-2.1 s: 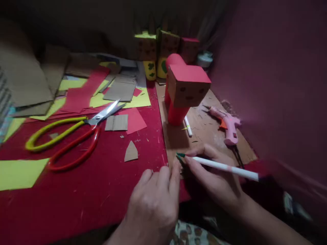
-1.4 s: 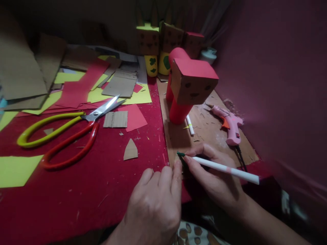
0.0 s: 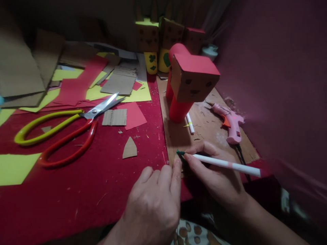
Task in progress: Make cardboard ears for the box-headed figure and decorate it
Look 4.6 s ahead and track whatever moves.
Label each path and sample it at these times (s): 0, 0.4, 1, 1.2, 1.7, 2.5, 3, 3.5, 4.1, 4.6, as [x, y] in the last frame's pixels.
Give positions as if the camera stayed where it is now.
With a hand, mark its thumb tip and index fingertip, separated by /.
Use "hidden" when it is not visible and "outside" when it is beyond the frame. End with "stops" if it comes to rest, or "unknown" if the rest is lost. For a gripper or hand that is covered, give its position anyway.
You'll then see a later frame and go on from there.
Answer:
white marker with green tip: [222, 163] [223, 164] [223, 164] [223, 165] [223, 165] [222, 163] [224, 163] [225, 164] [231, 164] [231, 174]
right hand: [186, 153]/[186, 158] [187, 154]/[187, 159] [187, 152]/[188, 158] [186, 155]/[188, 160] [186, 156]/[188, 161] [185, 154]/[187, 158] [185, 154]/[187, 159] [187, 154]/[189, 159] [190, 153]/[193, 157] [190, 156]/[187, 152]

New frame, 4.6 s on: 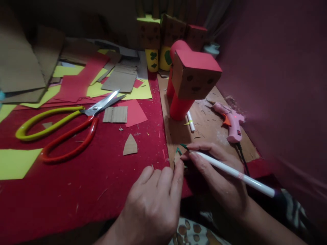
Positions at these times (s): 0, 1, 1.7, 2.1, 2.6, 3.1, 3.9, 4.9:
white marker with green tip: [231, 171] [224, 166] [223, 165] [222, 164] stops
right hand: [191, 154]/[187, 149] [187, 155]/[187, 158] [186, 155]/[187, 158] [184, 155]/[186, 159] [186, 154]/[188, 159] [186, 153]/[187, 158] [185, 156]/[188, 162] [185, 157]/[187, 163]

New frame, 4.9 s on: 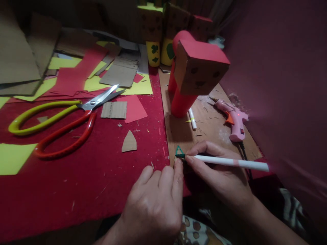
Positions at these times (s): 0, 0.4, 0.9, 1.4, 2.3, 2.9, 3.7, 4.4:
white marker with green tip: [225, 161] [230, 159] [239, 171] [235, 171] [232, 170] [229, 167] stops
left hand: [172, 176]/[180, 159] [173, 178]/[181, 160] [174, 177]/[181, 159] [176, 184]/[182, 165] [180, 181]/[181, 165] [178, 182]/[181, 165] [179, 182]/[182, 166] [181, 181]/[182, 164]
right hand: [186, 156]/[188, 162] [189, 153]/[191, 159] [193, 156]/[195, 155] [190, 157]/[192, 156] [188, 158]/[191, 165] stops

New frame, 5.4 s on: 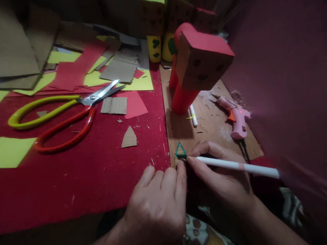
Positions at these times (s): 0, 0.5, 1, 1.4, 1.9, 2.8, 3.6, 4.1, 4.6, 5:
white marker with green tip: [231, 165] [231, 164] [231, 165] [230, 165] [230, 165] [231, 164] [245, 181] [244, 175] [252, 169] [233, 168]
right hand: [188, 157]/[191, 164] [187, 156]/[190, 162] [187, 158]/[192, 165] [186, 157]/[190, 163] [187, 159]/[191, 167] [187, 158]/[191, 166] [198, 156]/[191, 153] [197, 154]/[190, 153] [201, 149]/[191, 147] [193, 150]/[194, 153]

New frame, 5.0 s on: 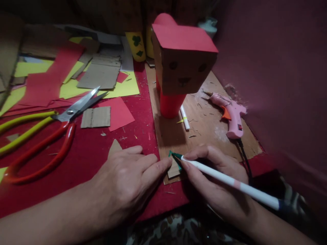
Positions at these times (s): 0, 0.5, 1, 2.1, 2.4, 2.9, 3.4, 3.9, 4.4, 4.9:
white marker with green tip: [229, 180] [227, 179] [231, 182] [235, 182] [232, 182] [244, 183] [250, 191] [240, 218] [242, 214] [243, 213]
left hand: [154, 170]/[170, 161] [154, 170]/[171, 159] [151, 168]/[171, 157] [151, 170]/[170, 159] [151, 170]/[171, 158] [151, 169]/[172, 158] [158, 168]/[173, 163] [168, 154]/[171, 163] [169, 156]/[170, 161] [171, 158]/[169, 162]
right hand: [185, 160]/[186, 165] [185, 159]/[184, 165] [187, 160]/[186, 168] [188, 161]/[188, 169] [187, 161]/[186, 168] [193, 163]/[195, 172] [194, 168]/[199, 177] [187, 184]/[186, 192] [189, 180]/[188, 193] [190, 179]/[188, 192]

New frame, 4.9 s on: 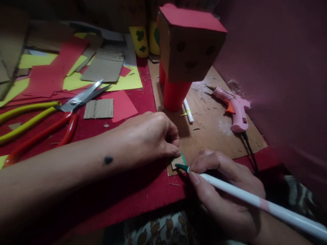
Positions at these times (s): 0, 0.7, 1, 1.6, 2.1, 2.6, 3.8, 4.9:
white marker with green tip: [253, 199] [245, 195] [244, 197] [242, 194] [243, 194] [243, 195] [242, 192] [244, 193]
right hand: [195, 169]/[194, 180] [188, 168]/[187, 177] [187, 168]/[187, 180] [187, 168]/[187, 179] [190, 168]/[191, 182] [190, 170]/[191, 182] [189, 168]/[191, 180] [191, 170]/[195, 181]

